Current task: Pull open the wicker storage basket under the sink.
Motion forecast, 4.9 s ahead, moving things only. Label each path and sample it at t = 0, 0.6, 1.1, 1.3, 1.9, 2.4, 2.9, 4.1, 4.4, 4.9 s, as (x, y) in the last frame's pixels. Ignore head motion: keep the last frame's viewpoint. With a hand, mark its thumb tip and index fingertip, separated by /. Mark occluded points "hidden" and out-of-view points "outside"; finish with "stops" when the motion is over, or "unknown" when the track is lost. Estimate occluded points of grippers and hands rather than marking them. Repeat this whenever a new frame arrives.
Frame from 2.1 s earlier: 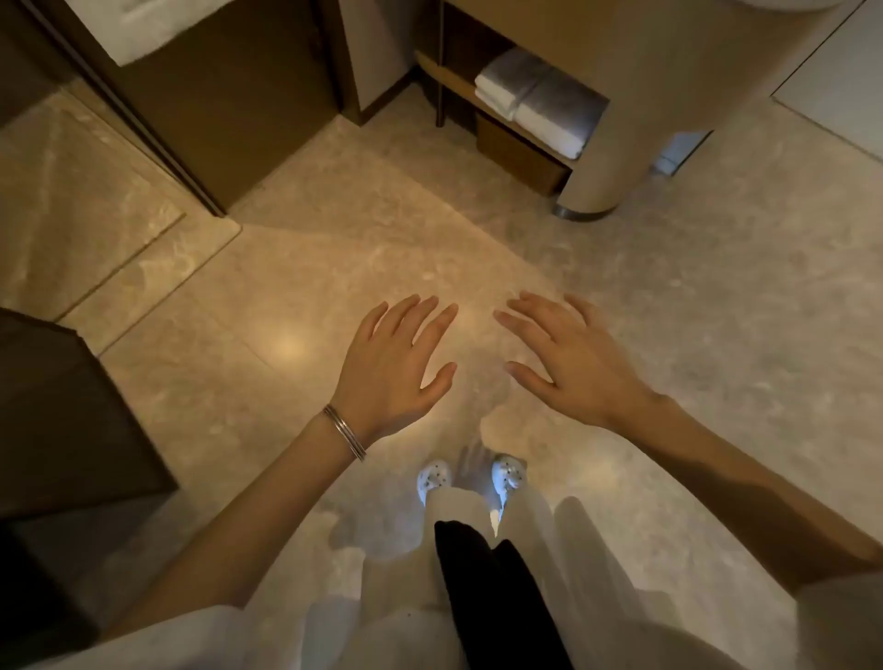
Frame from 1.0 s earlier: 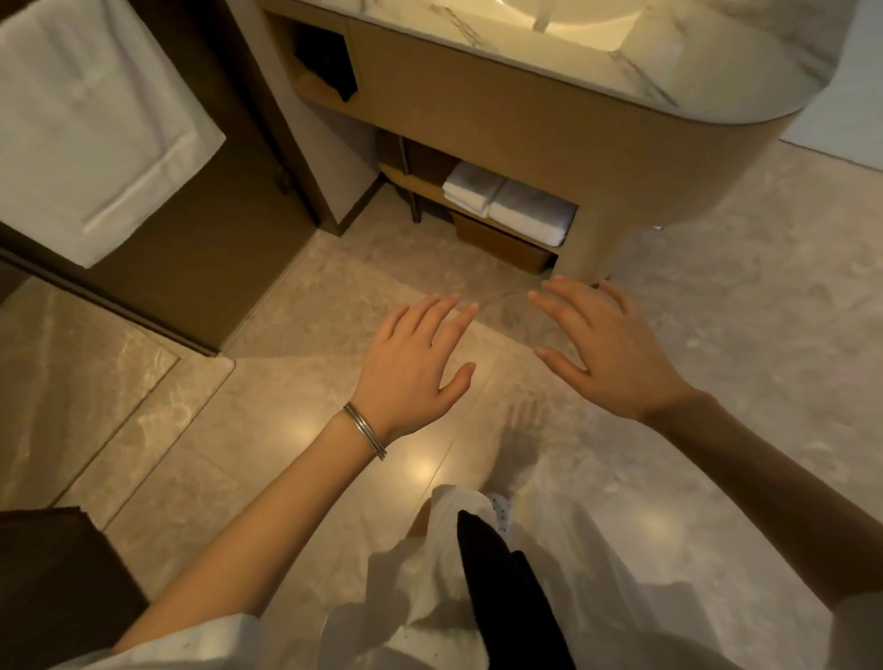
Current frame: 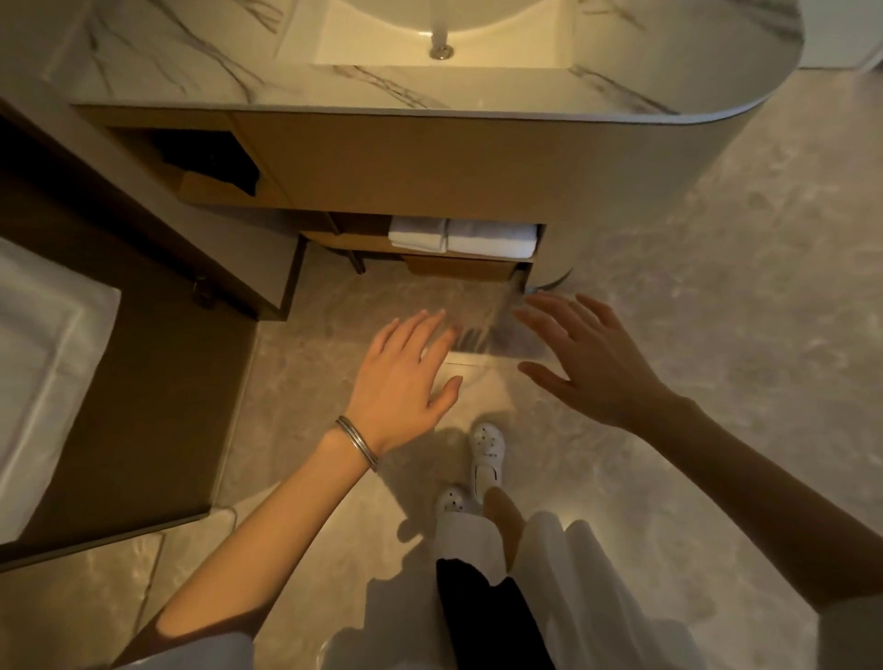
brown wicker basket: (459, 267) (459, 267) (459, 267) (459, 267) (459, 267) (459, 267) (462, 264) (458, 277) (457, 291) (456, 310)
left hand: (458, 375)/(450, 332) (432, 279)/(429, 247) (429, 274)/(430, 248) (434, 296)/(437, 274) (444, 310)/(445, 298) (449, 287)/(449, 274) (453, 279)/(453, 265) (453, 308)/(450, 290) (450, 328)/(449, 311) (448, 355)/(449, 339)
right hand: (518, 362)/(518, 312) (478, 255)/(480, 227) (451, 274)/(450, 242) (457, 295)/(456, 268) (469, 319)/(469, 302) (467, 292)/(468, 278) (472, 286)/(474, 269) (462, 307)/(468, 291) (464, 329)/(467, 313) (466, 357)/(467, 342)

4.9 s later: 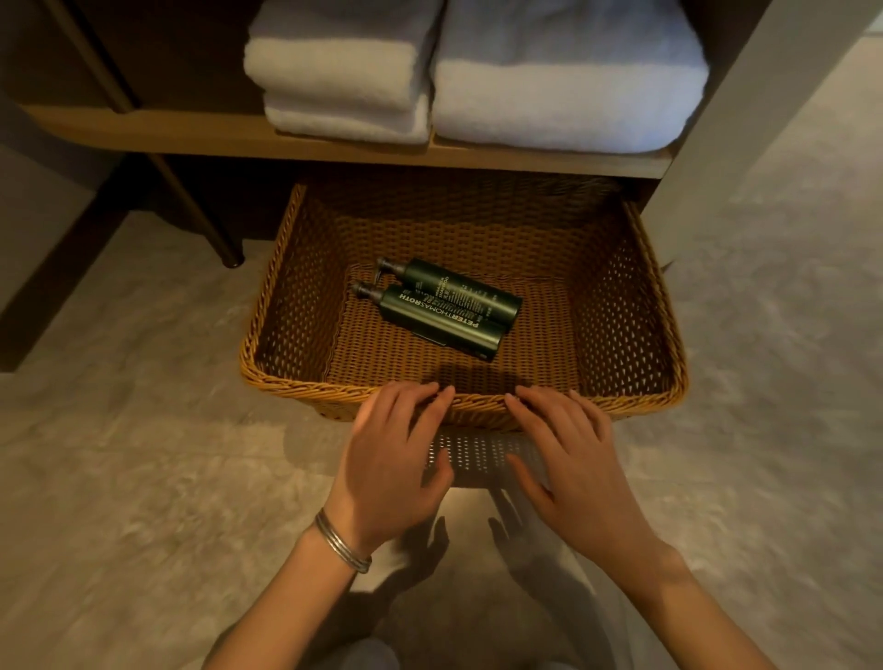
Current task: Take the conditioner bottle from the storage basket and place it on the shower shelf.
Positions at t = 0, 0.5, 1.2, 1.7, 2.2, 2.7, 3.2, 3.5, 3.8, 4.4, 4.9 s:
brown wicker basket: (464, 304) (464, 320) stops
green conditioner pump bottle: (435, 322) (435, 322) (435, 322) (419, 327) (429, 338) (440, 346) (457, 298) (495, 268) (490, 274) (459, 307) (479, 286)
left hand: (448, 448)/(447, 391) (437, 454)/(438, 398) (385, 354)/(382, 316) (376, 353)/(380, 318) (375, 354)/(380, 320) (378, 360)/(387, 328) (376, 347)/(382, 313) (416, 298)/(415, 248) (465, 253)/(429, 213) (449, 246)/(435, 226) (430, 306)/(433, 283)
right hand: (510, 452)/(508, 399) (516, 456)/(512, 404) (463, 343)/(461, 305) (440, 362)/(439, 314) (456, 364)/(445, 317) (458, 378)/(449, 325) (464, 347)/(469, 279) (485, 328)/(511, 241) (471, 341)/(511, 253) (472, 341)/(484, 280) (488, 321)/(483, 291)

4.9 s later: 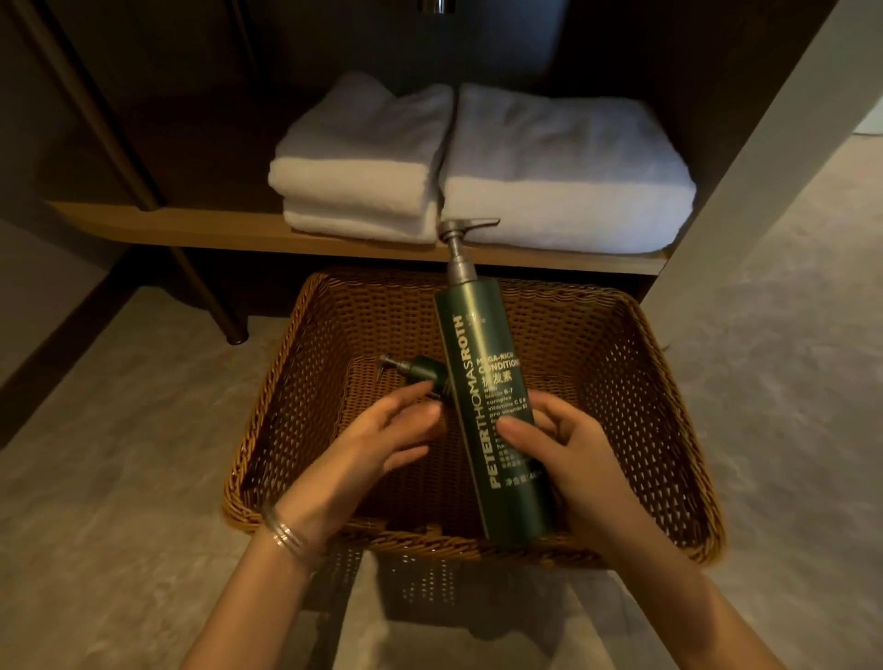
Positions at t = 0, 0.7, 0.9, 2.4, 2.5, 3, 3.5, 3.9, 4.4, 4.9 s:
green conditioner pump bottle: (490, 394) (468, 386) (467, 398) (440, 449) (438, 448) (476, 400) (526, 409) (553, 376) hidden hidden
left hand: (441, 416)/(441, 382) (481, 483)/(465, 436) (474, 475)/(464, 444) (418, 534)/(395, 524) (417, 533)/(401, 507) (415, 526)/(400, 514) (427, 518)/(416, 522) (423, 479)/(410, 464) unknown
right hand: (501, 434)/(493, 396) (477, 391)/(479, 359) (464, 415)/(476, 375) (448, 480)/(447, 419) (438, 477)/(442, 420) (468, 399)/(467, 383) (535, 402)/(504, 381) (564, 375)/(526, 356) unknown

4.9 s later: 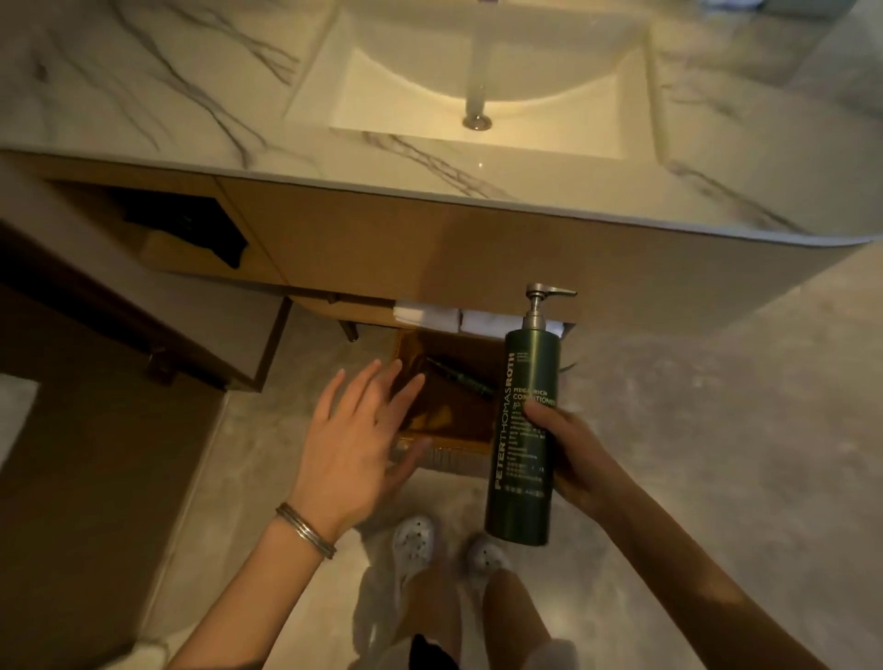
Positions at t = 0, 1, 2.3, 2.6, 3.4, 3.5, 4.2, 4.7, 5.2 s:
left hand: (426, 437)/(413, 382) outside unknown

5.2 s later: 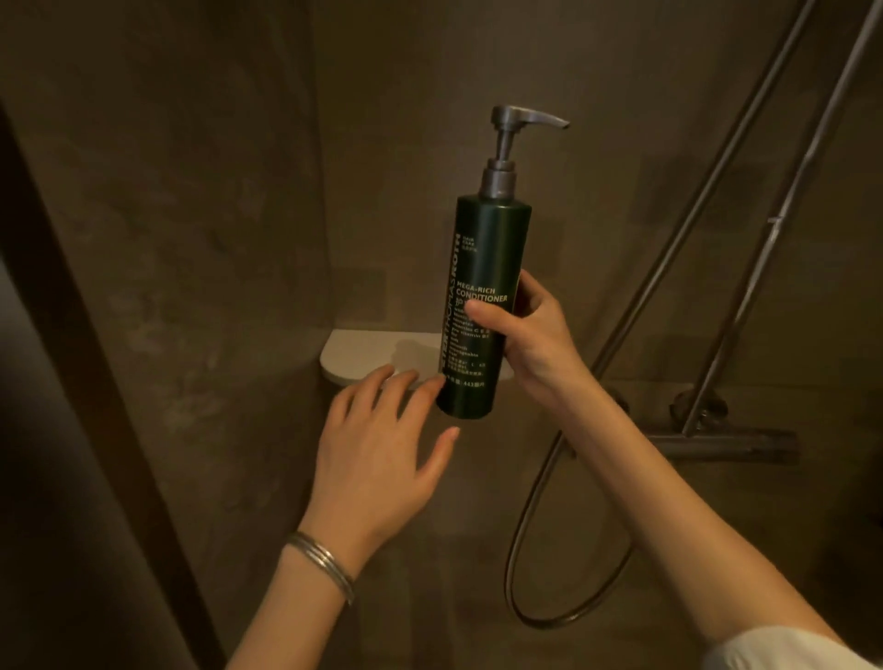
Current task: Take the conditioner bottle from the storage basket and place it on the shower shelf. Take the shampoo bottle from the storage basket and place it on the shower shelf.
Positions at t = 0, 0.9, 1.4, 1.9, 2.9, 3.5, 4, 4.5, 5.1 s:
green conditioner pump bottle: (483, 287) (368, 257) (368, 252) hidden hidden hidden hidden hidden hidden
left hand: (448, 426)/(432, 384) (385, 409)/(366, 380) (398, 422)/(381, 383) outside/(438, 630) unknown
right hand: (459, 318)/(480, 269) (360, 280)/(362, 247) (402, 295)/(422, 245) (534, 632)/(513, 564) outside unknown

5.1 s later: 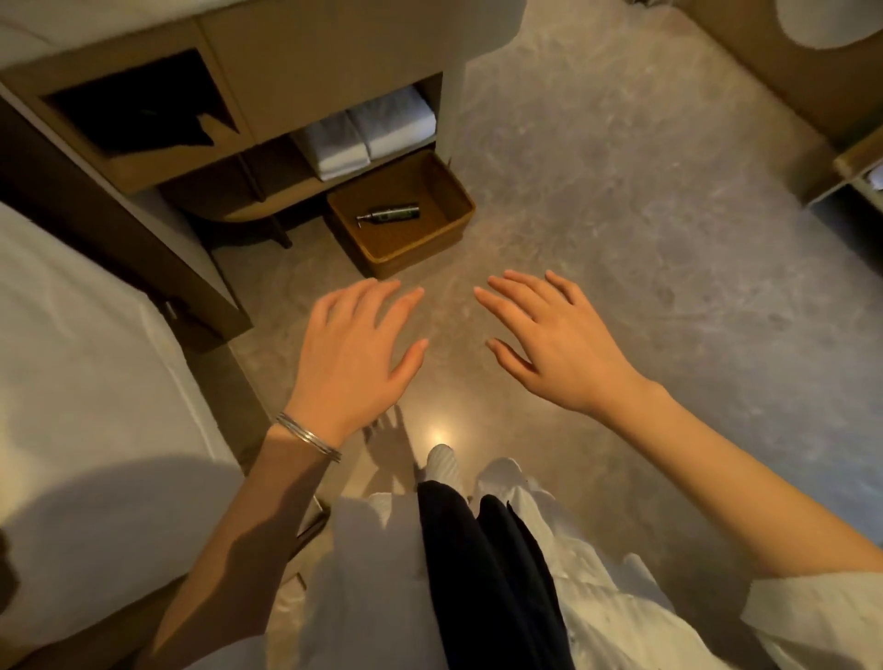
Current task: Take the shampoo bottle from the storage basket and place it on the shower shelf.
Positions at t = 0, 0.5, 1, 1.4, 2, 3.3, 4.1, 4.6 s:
green shampoo pump bottle: (392, 214) (392, 214) (392, 214) (392, 214) (392, 214) (397, 195) (399, 27) (453, 136)
left hand: (421, 338)/(410, 293) (367, 272)/(348, 243) (402, 108)/(384, 100) (388, 81)/(373, 79) (392, 205)/(382, 202) (386, 220)/(375, 219) (380, 66)/(343, 62) (483, 207)/(438, 233)
right hand: (490, 340)/(483, 293) (449, 245)/(433, 214) (451, 96)/(432, 81) (431, 77)/(416, 63) (408, 193)/(401, 180) (394, 203)/(391, 187) (397, 32)/(373, 14) (464, 151)/(391, 131)

